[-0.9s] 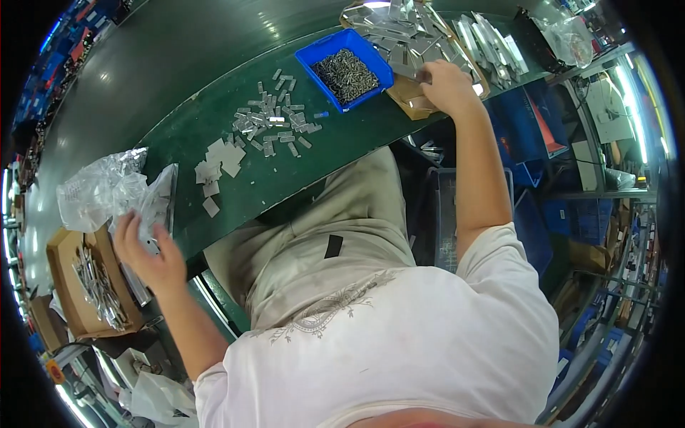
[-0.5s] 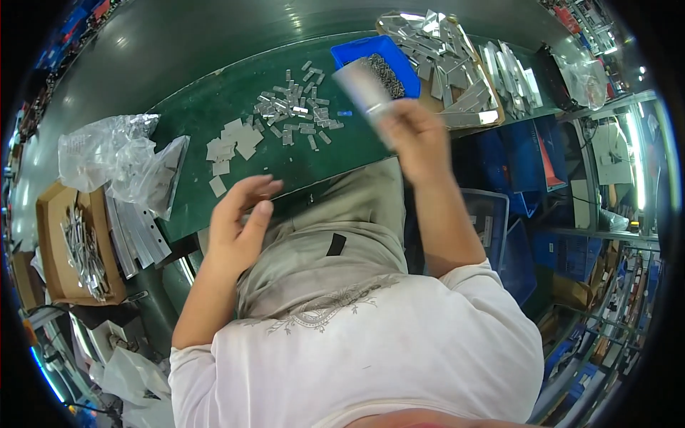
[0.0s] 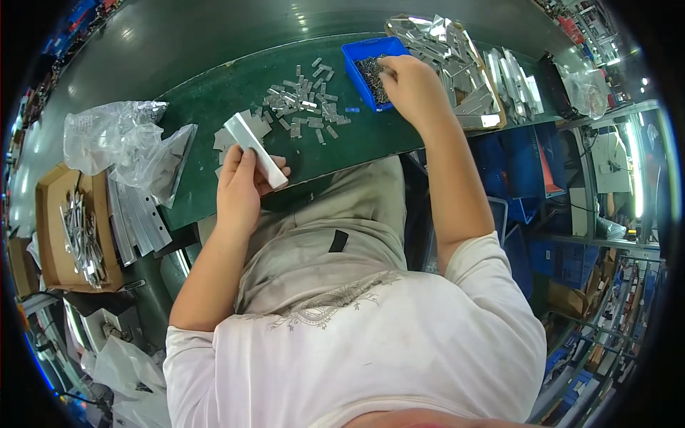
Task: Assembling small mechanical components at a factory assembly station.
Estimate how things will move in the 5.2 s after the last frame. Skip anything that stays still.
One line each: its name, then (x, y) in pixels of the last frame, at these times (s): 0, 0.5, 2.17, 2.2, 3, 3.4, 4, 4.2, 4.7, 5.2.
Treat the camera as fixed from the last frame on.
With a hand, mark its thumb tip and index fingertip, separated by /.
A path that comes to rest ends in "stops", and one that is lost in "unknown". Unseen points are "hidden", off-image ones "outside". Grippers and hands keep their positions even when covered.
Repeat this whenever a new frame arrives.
long rectangular metal plate: (255, 151) (263, 143) (288, 129) (288, 130) (293, 129) (291, 136) (173, 133) (183, 146) (276, 131) (276, 137)
small square gray shim: (222, 176) (222, 176) (222, 176) (222, 176) (222, 176) (222, 176) (220, 174) (235, 164) (280, 140) (278, 145)
tiny metal rivet: hidden hidden (287, 142) (287, 142) (292, 140) (293, 146) (175, 131) (182, 145) (273, 139) (273, 145)
left hand: (247, 150)/(262, 149) (250, 138)/(277, 132) (280, 142)/(290, 125) (281, 143)/(290, 125) (297, 152)/(289, 133) (292, 158)/(294, 148) (175, 141)/(176, 137) (183, 153)/(186, 148) (272, 150)/(278, 147) (267, 148)/(276, 146)
right hand: (377, 76)/(377, 69) (384, 68)/(385, 62) (294, 147)/(295, 141) (294, 147)/(297, 140) (302, 139)/(300, 127) (297, 143)/(300, 128) (228, 182)/(225, 174) (239, 181)/(235, 175) (289, 148)/(287, 136) (295, 144)/(286, 139)

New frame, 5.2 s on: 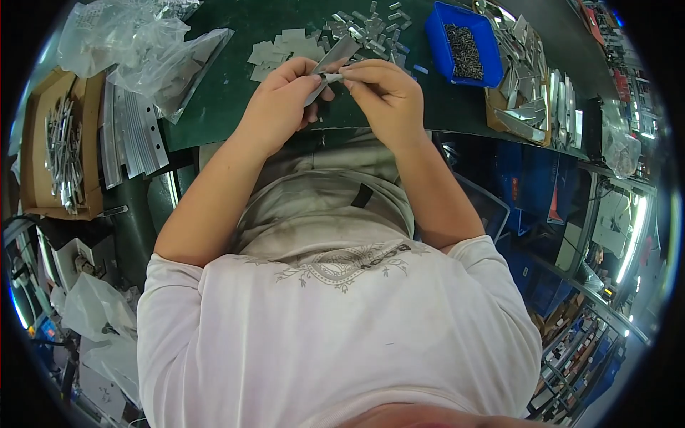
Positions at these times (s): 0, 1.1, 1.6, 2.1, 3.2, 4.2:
small shiny metal clip: hidden hidden hidden (397, 84) (404, 83) (332, 79)
right hand: (350, 82)/(343, 74) (344, 82)/(338, 73) (348, 79)/(349, 60) (401, 91)/(396, 75) (408, 94)/(401, 80) (342, 94)/(341, 89)

